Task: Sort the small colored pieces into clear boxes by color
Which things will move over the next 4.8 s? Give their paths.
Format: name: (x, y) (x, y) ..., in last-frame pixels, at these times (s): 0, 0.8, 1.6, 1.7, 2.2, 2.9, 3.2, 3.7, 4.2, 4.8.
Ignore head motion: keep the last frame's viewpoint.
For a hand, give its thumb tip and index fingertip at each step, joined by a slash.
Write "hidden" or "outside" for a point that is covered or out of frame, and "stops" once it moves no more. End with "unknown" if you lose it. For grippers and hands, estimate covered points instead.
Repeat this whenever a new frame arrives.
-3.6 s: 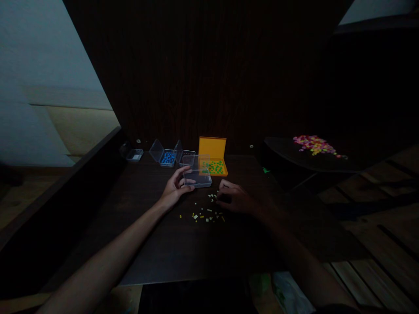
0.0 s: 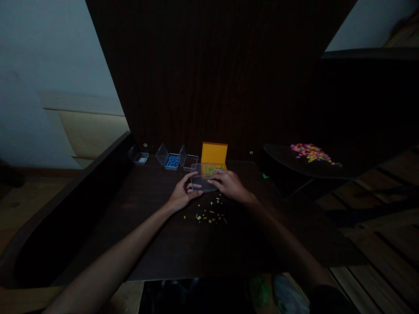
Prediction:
right hand: (210, 181)/(207, 180) (210, 181)/(209, 180) (211, 180)/(210, 178) (214, 180)/(211, 178) (213, 205)/(211, 203) (215, 185)/(214, 185) (214, 184)/(212, 182) (220, 204)/(217, 198) (219, 200)/(215, 198) (218, 196)/(217, 199)

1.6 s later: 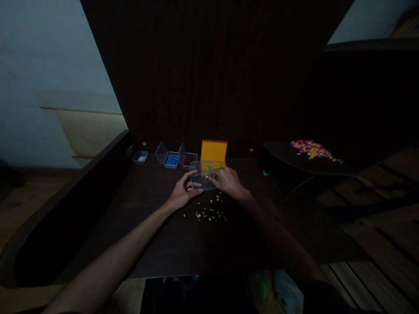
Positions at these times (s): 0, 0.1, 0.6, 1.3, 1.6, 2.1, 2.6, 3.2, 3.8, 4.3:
right hand: (211, 178)/(210, 176) (214, 178)/(211, 176) (213, 203)/(211, 201) (215, 183)/(213, 183) (213, 182)/(211, 180) (220, 202)/(216, 196) (219, 198)/(215, 196) (218, 194)/(217, 197) (215, 184)/(212, 185) (206, 180)/(202, 180)

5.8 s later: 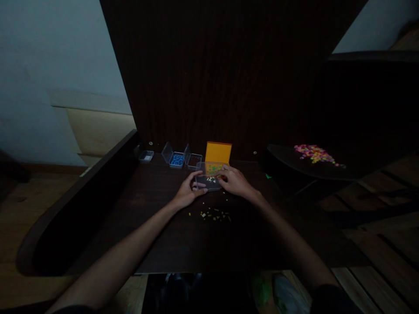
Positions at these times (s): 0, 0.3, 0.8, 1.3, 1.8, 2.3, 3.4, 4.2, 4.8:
small pale piece: (224, 193) (224, 193) (223, 186) (215, 180) hidden hidden hidden hidden hidden
small pale piece: (227, 200) (227, 200) (227, 200) (227, 200) (227, 200) (227, 199) (217, 180) hidden hidden
right hand: (220, 179)/(213, 177) (227, 190)/(225, 189) (226, 187)/(224, 188) (216, 181)/(215, 183) (228, 193)/(225, 193) (229, 198)/(227, 200) (218, 183)/(218, 186) (220, 184)/(215, 185) (220, 184)/(215, 182)

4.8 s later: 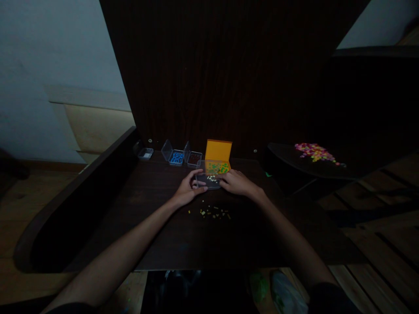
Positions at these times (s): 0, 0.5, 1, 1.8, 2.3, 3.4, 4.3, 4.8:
right hand: (220, 182)/(215, 180) (220, 196)/(218, 198) (218, 208)/(217, 209) (208, 180)/(209, 179) (208, 186)/(207, 186) (205, 201)/(204, 202) (209, 196)/(208, 195) (210, 182)/(209, 182)

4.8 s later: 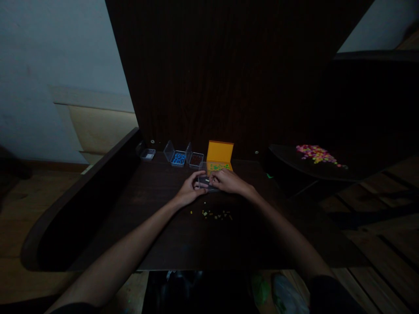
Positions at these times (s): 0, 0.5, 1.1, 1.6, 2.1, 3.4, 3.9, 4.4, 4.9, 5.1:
small pale piece: (206, 202) (206, 202) (205, 203) (206, 195) (206, 181) hidden hidden hidden hidden hidden
small pale square piece: (206, 214) (206, 214) (206, 214) (206, 214) (206, 214) (208, 194) (209, 183) hidden hidden hidden
right hand: (212, 183)/(211, 183) (217, 182)/(214, 182) (210, 203)/(206, 204) (210, 200)/(208, 202) (207, 184)/(208, 185) (212, 196)/(209, 195) (211, 184)/(210, 184) (223, 185)/(214, 181) (216, 185)/(210, 185) (213, 185)/(208, 185)

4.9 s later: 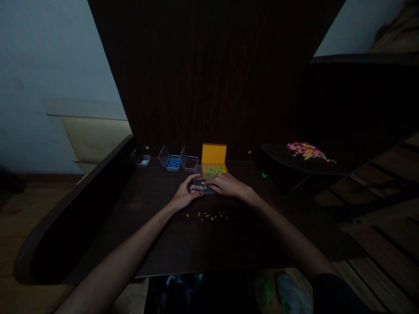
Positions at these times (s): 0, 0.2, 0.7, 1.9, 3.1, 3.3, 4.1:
right hand: (211, 187)/(205, 187) (209, 187)/(204, 187) (207, 187)/(203, 188) (225, 212)/(218, 212) (212, 187)/(209, 188) (210, 186)/(206, 186) (222, 211)/(220, 210)

